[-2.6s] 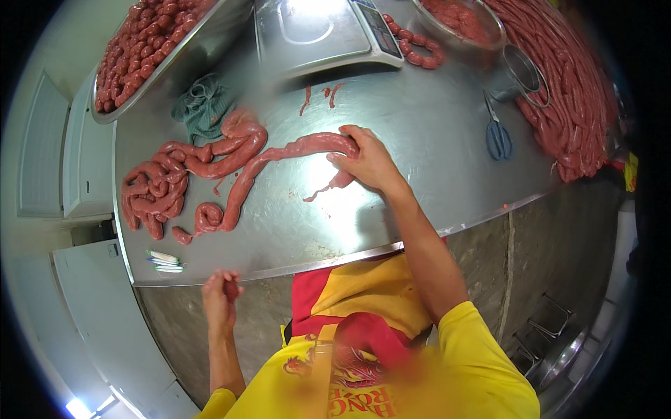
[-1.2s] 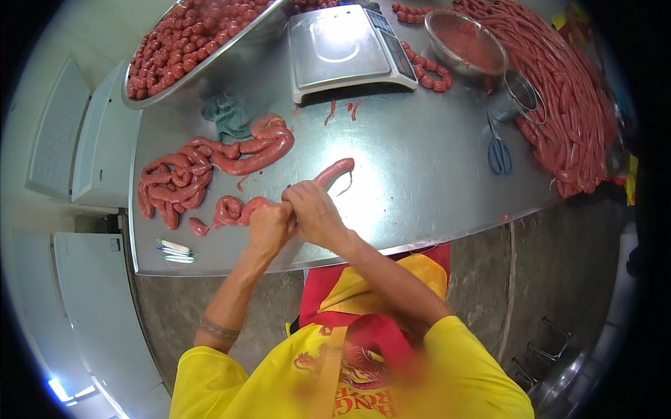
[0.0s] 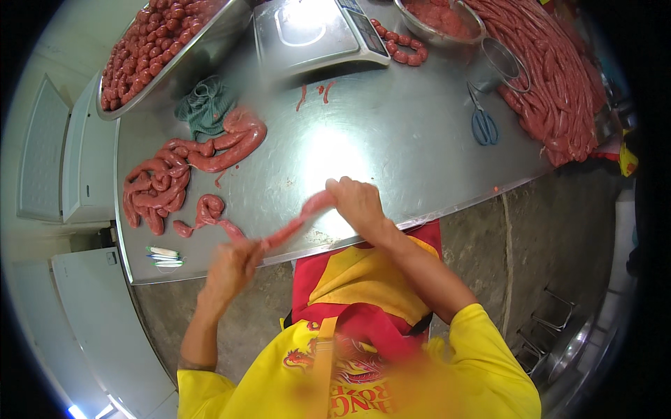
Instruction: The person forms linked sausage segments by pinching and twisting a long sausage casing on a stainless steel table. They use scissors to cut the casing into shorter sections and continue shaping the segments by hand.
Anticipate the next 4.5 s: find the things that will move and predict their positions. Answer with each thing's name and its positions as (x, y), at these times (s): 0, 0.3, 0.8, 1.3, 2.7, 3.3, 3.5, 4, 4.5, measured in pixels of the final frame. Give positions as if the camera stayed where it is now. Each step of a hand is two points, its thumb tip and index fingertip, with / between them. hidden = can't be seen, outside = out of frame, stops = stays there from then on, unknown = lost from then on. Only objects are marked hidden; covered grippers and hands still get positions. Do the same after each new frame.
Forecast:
long pink sausage: (275, 240) (282, 112) (276, 115) (276, 115) (278, 119) (275, 116) (278, 116) (277, 117) (286, 111)
small dark spool of string: hidden hidden hidden hidden (418, 211) (373, 155) hidden hidden hidden
left hand: (263, 244)/(257, 247) (283, 122)/(276, 114) (349, 111)/(348, 97) (366, 132)/(349, 102) (356, 176)/(359, 190) (352, 181)/(326, 177) (353, 166)/(336, 168) (341, 197)/(338, 199) (329, 107)/(341, 113)
right hand: (332, 187)/(332, 185) (348, 143)/(351, 122) (354, 145)/(353, 134) (352, 172)/(355, 175) (400, 210)/(405, 202) (357, 154)/(361, 153) (355, 148)/(363, 147) (337, 162)/(348, 138) (399, 191)/(405, 188)

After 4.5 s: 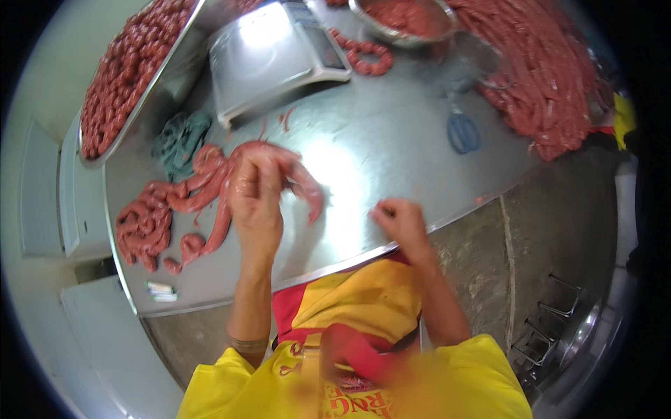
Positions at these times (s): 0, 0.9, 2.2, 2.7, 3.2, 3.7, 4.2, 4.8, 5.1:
small dark spool of string: hidden (396, 227) (403, 235) (474, 284) (469, 248) (408, 239) (348, 230) (346, 241) (346, 246)
left hand: (265, 161)/(284, 159) (327, 171)/(325, 147) (334, 234)/(327, 218) (443, 288)/(449, 254) (412, 311)/(413, 309) (304, 166)/(306, 154) (320, 216)/(319, 210) (301, 207)/(298, 214) (298, 225)/(288, 227)
right hand: (372, 213)/(380, 209) (384, 238)/(387, 236) (398, 255)/(400, 248) (465, 290)/(462, 286) (456, 300)/(459, 260) (374, 280)/(373, 277) (344, 224)/(346, 211) (396, 212)/(393, 212) (393, 208)/(391, 207)

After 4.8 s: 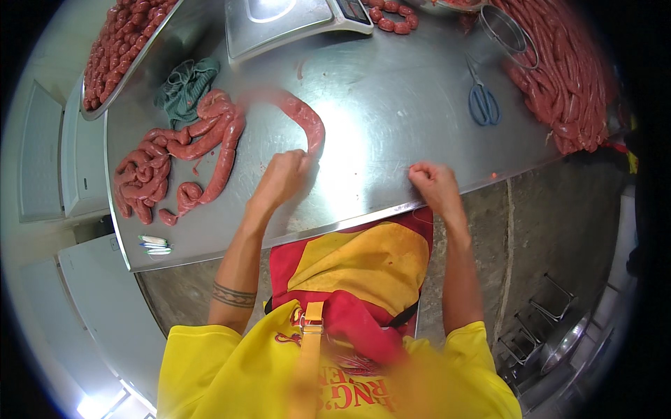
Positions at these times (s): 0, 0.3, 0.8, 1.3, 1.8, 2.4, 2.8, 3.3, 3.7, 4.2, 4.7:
long pink sausage: (252, 95) (252, 98) (249, 97) (252, 94) (250, 100) (237, 101) (247, 98) stops
small dark spool of string: (353, 199) (352, 205) (349, 215) (378, 196) (404, 179) (316, 170) (337, 185) (320, 206) (373, 235) (480, 207) (330, 182)
left hand: (309, 159)/(305, 166) (303, 178)/(292, 180) (330, 165)/(318, 169) (296, 162)/(298, 169) (307, 169)/(305, 172) (286, 178)/(280, 152) (303, 175)/(291, 167) (306, 175)/(310, 174) (291, 168)/(302, 166) (295, 172)/(295, 173) (314, 220)/(323, 212)
right hand: (408, 174)/(404, 175) (406, 169)/(404, 169) (345, 203)/(335, 204) (358, 221)/(350, 224) (407, 157)/(402, 162) (321, 163)/(313, 157) (324, 212)/(326, 191) (314, 215)/(315, 203) (366, 220)/(356, 218) (476, 188)/(473, 193) (318, 172)/(309, 169)

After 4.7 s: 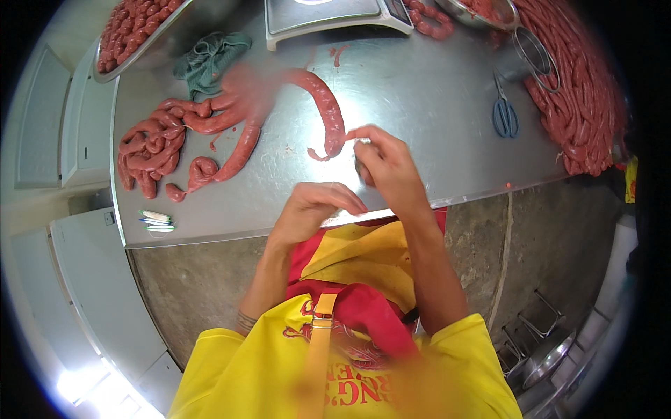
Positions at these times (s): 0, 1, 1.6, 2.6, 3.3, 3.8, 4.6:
blue-handled scissors: (503, 109) (503, 109) (497, 107) (333, 203) (374, 204) (502, 127) (505, 93)
small dark spool of string: (363, 171) hidden hidden hidden hidden hidden (521, 160)
left hand: (341, 208)/(352, 201) (324, 157)/(322, 162) (327, 165)/(320, 168) (306, 163)/(308, 174) (328, 129)/(341, 119) (330, 109)/(336, 89) (499, 57)/(496, 55)
right hand: (353, 159)/(342, 155) (473, 195)/(468, 202) (493, 108)/(507, 112) (368, 192)/(345, 229) (389, 220)/(384, 230) (506, 137)/(516, 132) (513, 153)/(520, 155)

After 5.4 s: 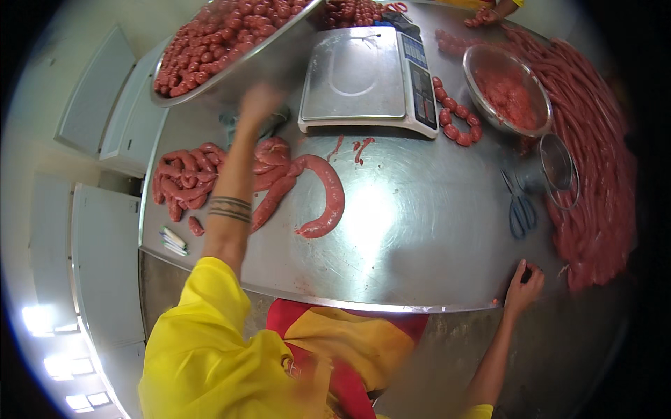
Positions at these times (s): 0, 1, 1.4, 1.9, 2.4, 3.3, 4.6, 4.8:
long pink sausage: (300, 163) (300, 163) (300, 163) (300, 163) (300, 163) (365, 248) (314, 239) (323, 242)
green cloth: (252, 124) (383, 208) (494, 281) (416, 216) (226, 137) (246, 125) stops
small dark spool of string: (526, 273) (530, 281) (533, 286) (434, 254) (348, 224) hidden hidden hidden
left hand: (286, 93)/(274, 92) (395, 209)/(390, 177) (493, 313)/(508, 290) (411, 221)/(403, 200) (273, 138)/(257, 128) (287, 281)/(290, 264) (287, 259)/(286, 247) (288, 258)/(286, 243)
right hand: (523, 263)/(529, 267) (484, 308)/(485, 278) (547, 304)/(537, 280) (440, 206)/(421, 192) (322, 223)/(349, 213) (521, 304)/(525, 291) (353, 233)/(358, 207) (414, 224)/(429, 198)

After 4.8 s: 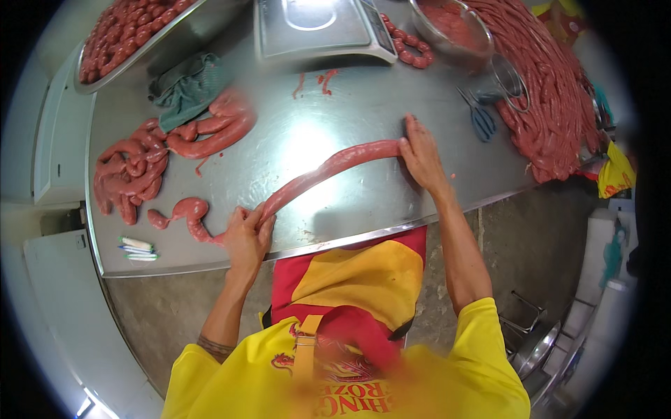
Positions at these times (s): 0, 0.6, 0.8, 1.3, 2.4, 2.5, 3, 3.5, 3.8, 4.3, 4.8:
long pink sausage: (309, 179) (339, 158) (333, 162) (403, 139) (355, 177) (354, 156) (333, 147) (286, 186) (327, 156) (334, 162) (314, 166)
small dark spool of string: hidden hidden (473, 174) hidden (486, 214) (483, 211) (466, 192) (444, 172) (429, 159) hidden hidden
left hand: (273, 211)/(268, 195) (331, 177)/(323, 157) (400, 163)/(404, 139) (412, 151)/(417, 137) (396, 119)/(399, 102) (418, 119)/(424, 107) (417, 129)/(421, 121) (404, 130)/(407, 100) (407, 129)/(401, 123) (402, 147)/(410, 148) (379, 139)/(398, 119)
right hand: (395, 138)/(402, 112) (427, 155)/(435, 133) (469, 192)/(470, 178) (447, 181)/(451, 177) (490, 223)/(491, 213) (483, 258)/(479, 254) (461, 310)/(460, 303) (455, 167)/(462, 153) (391, 203)/(422, 159) (445, 326)/(443, 323) (512, 226)/(516, 218)

